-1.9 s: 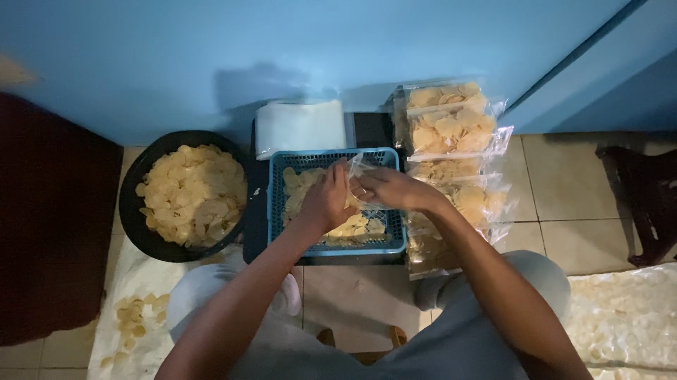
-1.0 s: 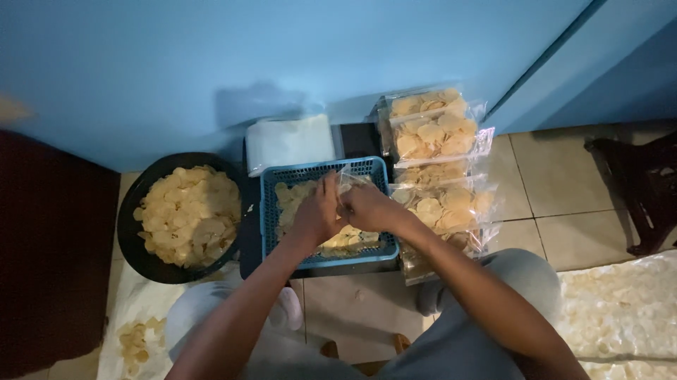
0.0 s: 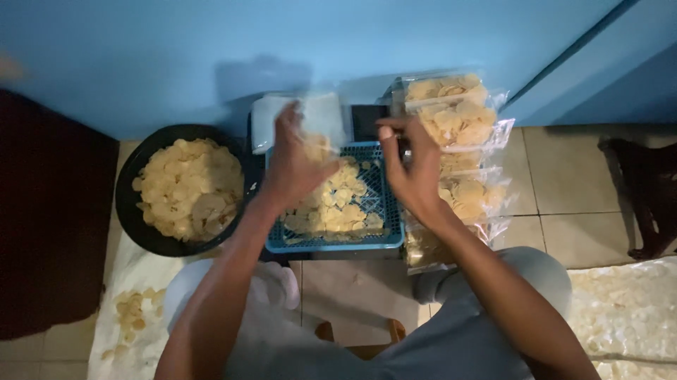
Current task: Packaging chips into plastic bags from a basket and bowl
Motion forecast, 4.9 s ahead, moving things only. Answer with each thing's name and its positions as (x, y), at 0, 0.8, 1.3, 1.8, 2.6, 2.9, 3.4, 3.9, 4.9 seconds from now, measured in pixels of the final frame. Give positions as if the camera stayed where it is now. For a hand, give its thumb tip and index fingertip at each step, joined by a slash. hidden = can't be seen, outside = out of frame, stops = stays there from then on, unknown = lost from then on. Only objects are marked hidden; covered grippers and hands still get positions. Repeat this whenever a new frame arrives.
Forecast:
clear plastic bag partly filled with chips: (317, 137) (282, 122) (323, 139) (340, 163) (353, 177) (346, 182) stops
left hand: (344, 165)/(302, 105) (322, 146)/(251, 86) (353, 169)/(303, 106) (360, 185)/(325, 124) (363, 212)/(344, 154) (340, 214)/(324, 170) (339, 211)/(324, 174) stops
right hand: (384, 131)/(376, 122) (335, 208)/(336, 203) (343, 206)/(358, 199) (369, 182)/(372, 189) (358, 173)/(363, 175) (360, 177)/(366, 179) (361, 180)/(383, 192) (359, 182)/(369, 189) (361, 180)/(372, 192)

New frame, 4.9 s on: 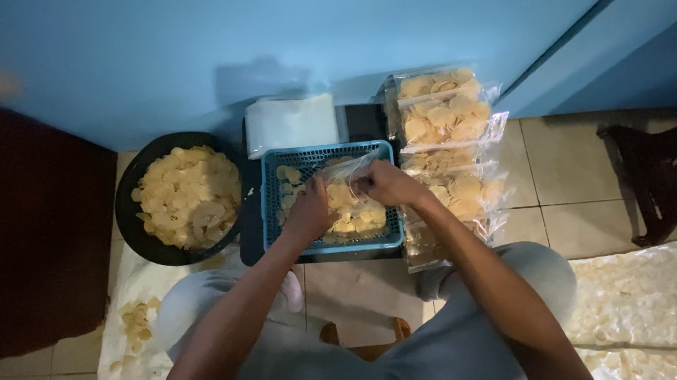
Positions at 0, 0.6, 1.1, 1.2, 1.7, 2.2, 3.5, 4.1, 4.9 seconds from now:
clear plastic bag partly filled with chips: (343, 186) (342, 187) (348, 186) (347, 185) (334, 177) (318, 171) (340, 181) (340, 178) (324, 167)
left hand: (336, 213)/(317, 178) (338, 214)/(317, 179) (369, 216)/(358, 147) (360, 208)/(348, 146) (350, 198)/(314, 138) (337, 186)/(297, 134) (360, 200)/(324, 144) (357, 199)/(322, 145) (343, 186)/(298, 135)
right hand: (358, 182)/(369, 193) (355, 189)/(348, 195) (345, 194)/(339, 204) (347, 188)/(341, 196) (350, 158)/(341, 149) (366, 218)/(373, 215) (345, 175)/(357, 175) (359, 168)/(362, 179) (362, 192)/(367, 192)

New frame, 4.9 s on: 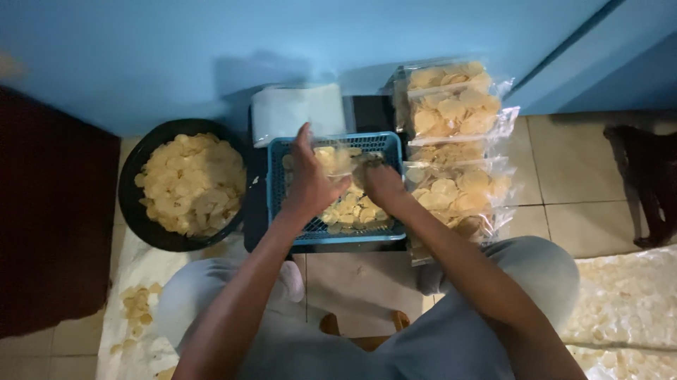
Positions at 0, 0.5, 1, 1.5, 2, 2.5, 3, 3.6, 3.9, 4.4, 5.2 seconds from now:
clear plastic bag partly filled with chips: (332, 156) (328, 156) (329, 157) (345, 169) (347, 171) (345, 169) (343, 171) (328, 159) (316, 147) (304, 131) (314, 140)
handful of yellow chips: hidden (362, 172) (361, 139) (347, 149) hidden hidden hidden hidden hidden hidden hidden
left hand: (350, 176)/(307, 123) (347, 170)/(299, 123) (349, 170)/(298, 124) (366, 192)/(328, 130) (370, 197)/(337, 133) (358, 200)/(324, 141) (360, 195)/(333, 146) (347, 170)/(302, 136) (344, 162)/(291, 128) (339, 149)/(280, 120) (342, 161)/(286, 114)
right hand: (367, 184)/(372, 184) (374, 172)/(377, 177) (364, 153)/(367, 142) (354, 158)/(352, 154) (345, 163)/(344, 164) (348, 154)/(346, 157) (353, 170)/(343, 172) (369, 208)/(372, 206) (373, 199)/(375, 201) (353, 225)/(357, 217) (341, 187)/(348, 160)

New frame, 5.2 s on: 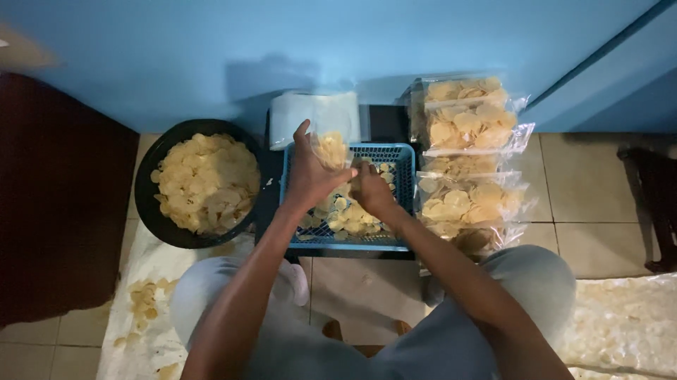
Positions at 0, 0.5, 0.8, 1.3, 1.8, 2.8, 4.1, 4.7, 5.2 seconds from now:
clear plastic bag partly filled with chips: (331, 146) (341, 164) (351, 170) (356, 174) (358, 177) (356, 177) (336, 150) (315, 136) (328, 147)
handful of yellow chips: hidden (368, 175) (383, 138) (362, 166) hidden hidden hidden hidden hidden
left hand: (358, 168)/(306, 119) (358, 186)/(320, 135) (366, 195)/(331, 139) (371, 204)/(347, 145) (372, 207)/(348, 147) (359, 214)/(340, 157) (358, 167)/(312, 116) (343, 151)/(284, 102) (351, 164)/(304, 112)
right hand: (352, 194)/(360, 168) (364, 190)/(379, 184) (383, 145)/(397, 142) (361, 173)/(369, 167) (367, 190)/(372, 181) (365, 179)/(355, 192) (369, 134)/(364, 126) (351, 200)/(356, 193) (347, 233)/(347, 203)

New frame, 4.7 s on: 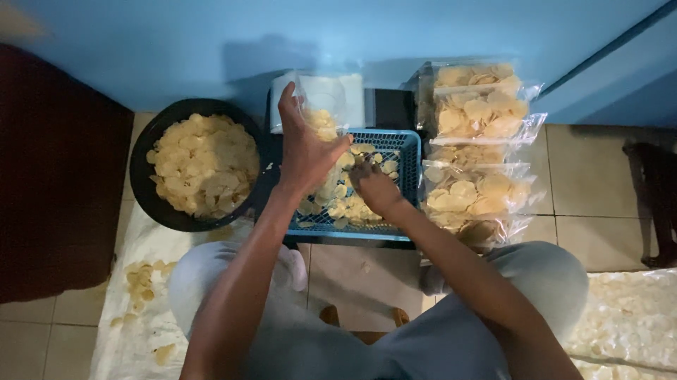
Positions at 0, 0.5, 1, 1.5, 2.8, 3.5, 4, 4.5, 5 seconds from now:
clear plastic bag partly filled with chips: (320, 116) (334, 129) (351, 146) (353, 149) (362, 156) (365, 164) (357, 161) (327, 117) (312, 108)
left hand: (349, 133)/(288, 78) (357, 148)/(310, 90) (371, 164)/(329, 107) (371, 165)/(330, 110) (375, 180)/(348, 118) (378, 185)/(349, 125) (377, 179)/(340, 126) (353, 140)/(298, 92) (345, 125)/(288, 81)
right hand: (353, 185)/(359, 178) (348, 219)/(349, 188) (350, 212)/(355, 206) (347, 206)/(359, 210) (369, 141)/(378, 125) (364, 162)/(353, 164) (369, 156)/(356, 161) (371, 198)/(371, 189) (343, 188)/(339, 177)

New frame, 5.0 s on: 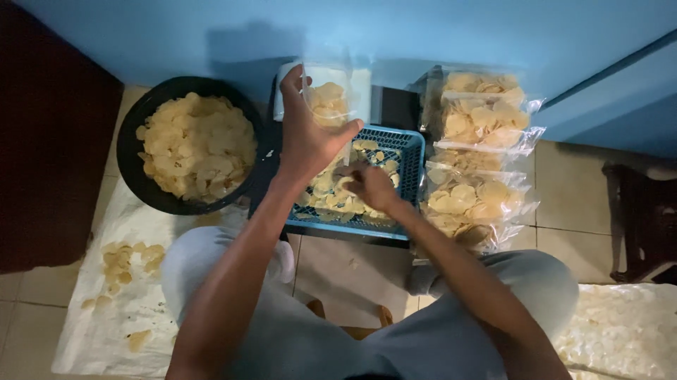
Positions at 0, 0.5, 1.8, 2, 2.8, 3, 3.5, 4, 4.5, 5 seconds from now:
clear plastic bag partly filled with chips: (328, 100) (345, 96) (380, 157) (379, 159) (383, 165) (382, 167) (382, 167) (380, 166) (343, 111) (340, 101)
left hand: (360, 120)/(306, 71) (372, 123)/(319, 67) (386, 184)/(368, 127) (385, 186)/(370, 130) (390, 192)/(380, 136) (389, 194)/(380, 137) (387, 194)/(376, 137) (390, 190)/(375, 134) (371, 137)/(315, 81) (367, 122)/(308, 70)
right hand: (343, 185)/(340, 173) (325, 187)/(334, 186) (406, 138)/(394, 135) (393, 162)/(393, 160) (394, 171)/(402, 170) (395, 160)/(403, 163) (386, 173)/(393, 174) (388, 163)/(395, 168) (373, 186)/(383, 182) (337, 207)/(342, 188)

